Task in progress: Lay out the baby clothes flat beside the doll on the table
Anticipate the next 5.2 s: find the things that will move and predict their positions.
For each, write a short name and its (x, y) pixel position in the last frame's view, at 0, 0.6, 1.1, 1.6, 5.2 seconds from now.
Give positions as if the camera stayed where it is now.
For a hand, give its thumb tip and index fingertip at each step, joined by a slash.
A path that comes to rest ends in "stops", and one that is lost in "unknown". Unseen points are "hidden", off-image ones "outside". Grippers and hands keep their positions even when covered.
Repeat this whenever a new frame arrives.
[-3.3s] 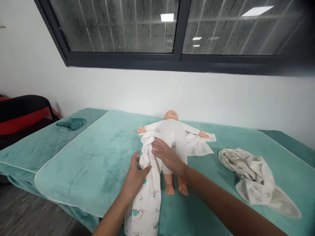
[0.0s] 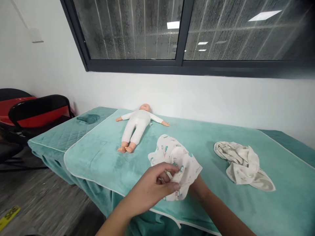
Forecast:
white baby garment with teal print: (176, 164) (183, 174) (183, 179) (175, 179) hidden
left hand: (178, 182)/(178, 171) (192, 189)/(167, 151) (180, 180)/(168, 159) (174, 170)/(167, 160) unknown

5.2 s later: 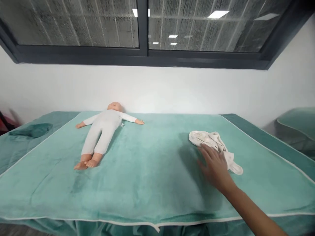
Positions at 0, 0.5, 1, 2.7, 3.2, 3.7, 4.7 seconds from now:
cream long-sleeved baby shirt: (205, 140) (204, 143) (178, 146) (163, 159) (166, 158) (167, 157) (148, 155)
crumpled cream printed baby pants: (231, 163) (231, 163) (231, 179) hidden (219, 173) (223, 172) (235, 167)
right hand: (200, 159)/(198, 148) (215, 145)/(212, 145) (169, 148)/(164, 144) unknown

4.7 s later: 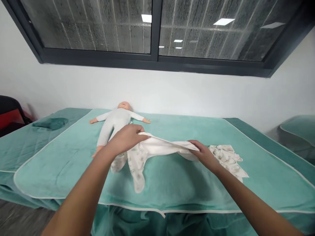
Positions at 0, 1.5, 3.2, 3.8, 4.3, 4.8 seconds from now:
cream long-sleeved baby shirt: (157, 148) (172, 152) (167, 140) stops
left hand: (149, 134)/(144, 138) (142, 126)/(137, 129) (161, 132)/(161, 131) (188, 142)/(188, 142) (191, 144)/(187, 150) (186, 146)/(189, 143)
right hand: (191, 147)/(187, 142) (198, 128)/(194, 127) (185, 129)/(184, 127) (199, 126)/(200, 129) (200, 129)/(203, 132) unknown

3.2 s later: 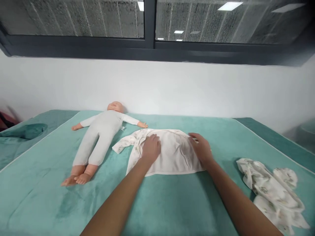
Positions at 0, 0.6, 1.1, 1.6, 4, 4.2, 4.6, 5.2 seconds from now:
cream long-sleeved baby shirt: (167, 152) (164, 152) (165, 152) (167, 153) (173, 154) stops
left hand: (159, 142)/(160, 139) (196, 159)/(197, 159) (201, 161)/(195, 171) (194, 163)/(197, 159) (127, 151)/(126, 151) (126, 150)/(122, 148) (149, 171)/(140, 156) (134, 172)/(136, 174)
right hand: (190, 138)/(189, 134) (208, 132)/(208, 135) (209, 136)/(211, 138) unknown

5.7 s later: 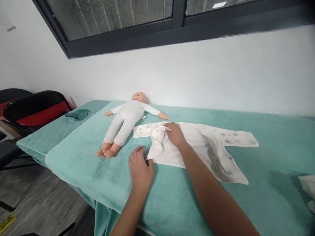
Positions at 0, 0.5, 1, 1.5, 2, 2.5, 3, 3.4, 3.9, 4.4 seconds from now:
cream long-sleeved baby shirt: (194, 146) (195, 147) (196, 147) (195, 147) (195, 147) (194, 146) (195, 146) (195, 146) (192, 145) (186, 147)
left hand: (147, 159)/(147, 152) (163, 166)/(167, 161) (167, 167)/(176, 159) (157, 155)/(158, 159) (149, 160)/(148, 153) (158, 160)/(163, 153) (144, 139)/(149, 133) (143, 139)/(145, 137) (151, 139)/(152, 135) (152, 145)/(154, 143)
right hand: (167, 131)/(163, 127) (174, 127)/(171, 125) (177, 128)/(172, 123) (174, 127)/(171, 124) (167, 127)/(166, 121) (161, 131)/(161, 125) (167, 128)/(166, 124) (166, 128)/(166, 124) (165, 129)/(166, 123) (179, 130)/(180, 126)

